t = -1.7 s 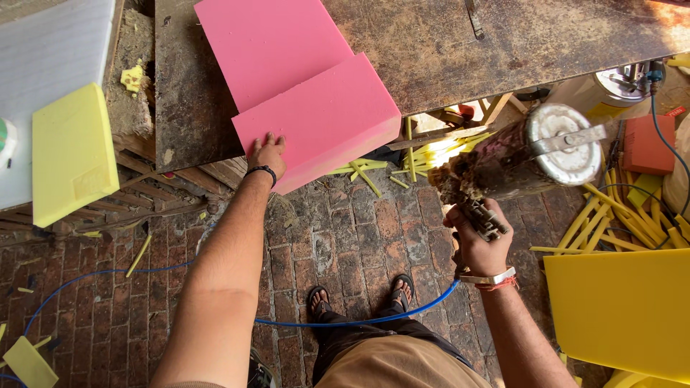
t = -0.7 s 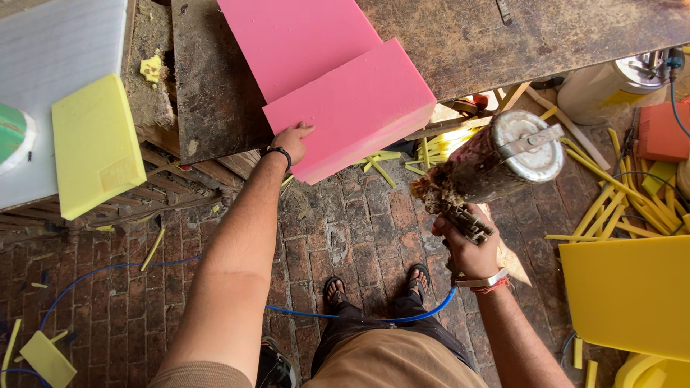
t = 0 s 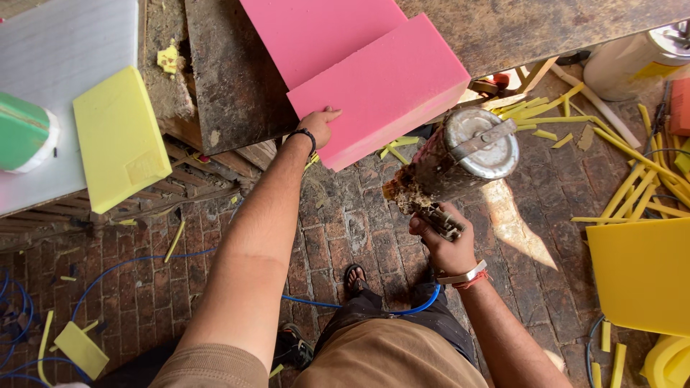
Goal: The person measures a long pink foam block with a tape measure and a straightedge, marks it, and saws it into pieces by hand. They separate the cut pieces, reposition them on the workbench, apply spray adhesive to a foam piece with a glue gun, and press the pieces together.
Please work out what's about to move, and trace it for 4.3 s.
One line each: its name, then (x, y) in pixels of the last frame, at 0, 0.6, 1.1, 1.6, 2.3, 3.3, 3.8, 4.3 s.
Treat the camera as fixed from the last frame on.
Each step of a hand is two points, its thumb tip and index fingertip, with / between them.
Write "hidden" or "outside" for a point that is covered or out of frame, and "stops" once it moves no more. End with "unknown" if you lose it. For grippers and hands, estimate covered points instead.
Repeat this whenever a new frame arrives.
metal spray glue gun with canister: (451, 167) (471, 176) (545, 146) (556, 129) (524, 122) (195, 57) (174, 40) (166, 61)
left hand: (323, 126)/(344, 109) (323, 127)/(344, 109) (324, 125)/(339, 109) (319, 133)/(334, 107) (315, 129)/(332, 106) (193, 183)/(192, 169) (148, 164)/(151, 156) (156, 163)/(159, 159)
right hand: (415, 222)/(418, 214) (431, 222)/(435, 217) (491, 197)/(499, 184) (508, 190)/(512, 181) (481, 186)/(483, 179) (220, 112)/(228, 92) (189, 78)/(205, 58) (193, 94)/(199, 80)

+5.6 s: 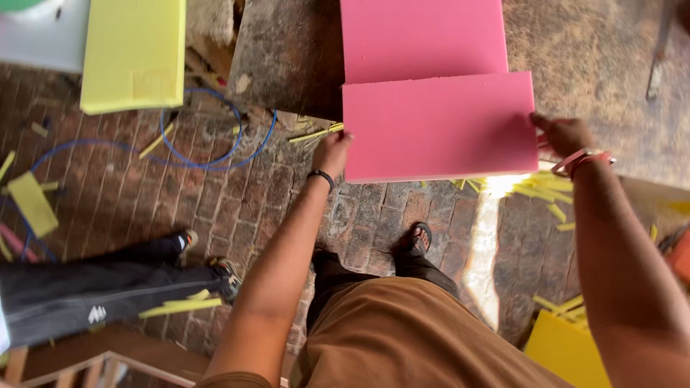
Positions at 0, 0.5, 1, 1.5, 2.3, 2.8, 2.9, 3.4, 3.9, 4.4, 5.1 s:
small pink foam block: (440, 127) (465, 109) (429, 257) (422, 241) (411, 239) (413, 236) (412, 236) (410, 236) (409, 238) (410, 237) (411, 233)
left hand: (355, 128)/(354, 134) (314, 154)/(319, 135) (346, 255)/(331, 221) (348, 238)/(338, 222) (347, 233)/(339, 224) (348, 230)/(339, 221) (347, 231)/(337, 222) (346, 232)/(338, 224) (346, 237)/(331, 226) (344, 237)/(333, 230) (343, 226)/(335, 223)
right hand: (526, 111)/(529, 131) (648, 95)/(585, 112) (519, 251)/(520, 239) (496, 209)/(485, 205) (477, 212)/(474, 206) (479, 209)/(475, 205) (479, 209)/(475, 205) (477, 211)/(473, 207) (474, 213)/(474, 208) (474, 211)/(473, 204) (477, 205)/(474, 203)

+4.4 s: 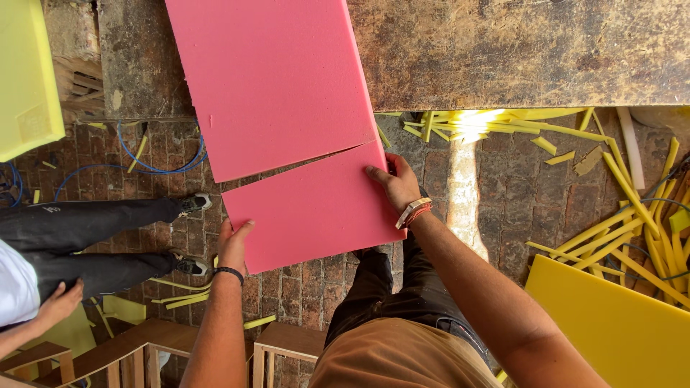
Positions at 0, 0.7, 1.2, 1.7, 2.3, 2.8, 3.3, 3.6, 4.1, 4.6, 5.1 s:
small pink foam block: (313, 207) (311, 203) (315, 200) (319, 198) (321, 195) (323, 194) (324, 191) (323, 194) (318, 200) stops
left hand: (251, 219)/(246, 212) (245, 209)/(243, 206) (243, 208)/(237, 201) (244, 204)/(242, 199) (244, 201)/(243, 196) (247, 199)/(237, 194) (249, 197)/(247, 193) (257, 195)/(223, 187) (345, 162)/(318, 100) (342, 161)/(319, 102) (339, 159)/(318, 103)
right hand: (368, 166)/(382, 156) (370, 159)/(380, 155) (377, 153)/(379, 153) (377, 150)/(382, 150) (378, 149)/(382, 146) (381, 149)/(388, 146) (384, 142)/(391, 141) (377, 143)/(385, 140) (377, 149)/(380, 157) stops

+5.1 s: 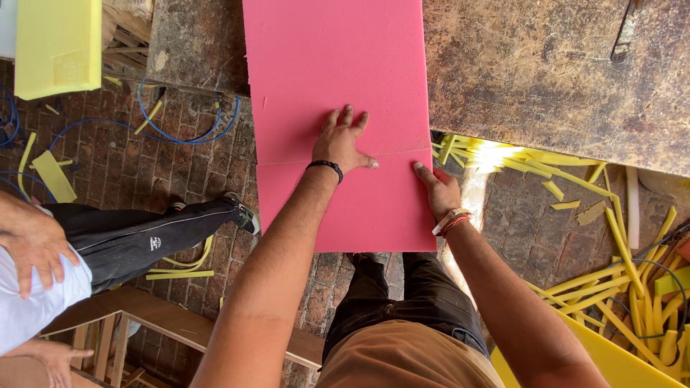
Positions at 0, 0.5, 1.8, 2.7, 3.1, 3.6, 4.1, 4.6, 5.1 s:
small pink foam block: (347, 205) (335, 207) (336, 204) (346, 194) (404, 163) (464, 116) (454, 100) stops
large pink foam block: (337, 73) (337, 73) (337, 73) (337, 73) (350, 6) outside outside stops
left hand: (374, 169)/(365, 111) (400, 145)/(415, 123) (395, 173)/(400, 135) (403, 141)/(406, 112) (326, 175)/(325, 177) (378, 148)/(376, 159) (283, 199)/(294, 199) (208, 230)/(231, 218) (83, 302)/(103, 290)
right hand: (416, 166)/(416, 175) (401, 178)/(412, 178) (404, 161)/(410, 176) (407, 160)/(405, 165) (459, 115)/(457, 116) (384, 142)/(384, 120) (325, 174)/(322, 161) (270, 201)/(270, 187) (235, 226)/(236, 213)

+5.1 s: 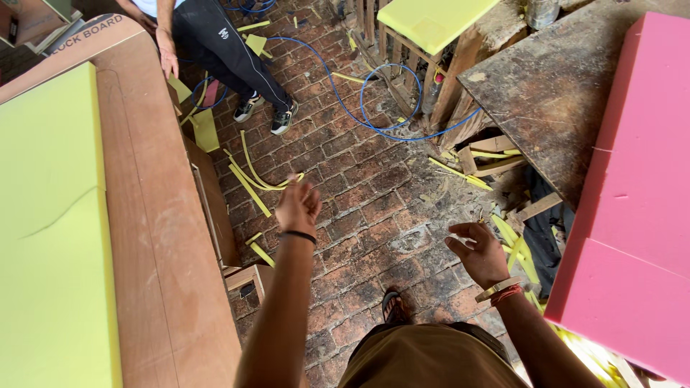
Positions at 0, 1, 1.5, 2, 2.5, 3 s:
left hand: (296, 177)/(301, 180) (443, 229)/(432, 190) (502, 242)/(478, 210) (469, 197)/(461, 174) (441, 176)/(433, 162) (434, 189)/(422, 174)
right hand: (447, 240)/(451, 232) (499, 248)/(498, 236) (546, 256)/(546, 244) (516, 208)/(519, 200) (488, 190)/(489, 185) (474, 179)/(473, 174)

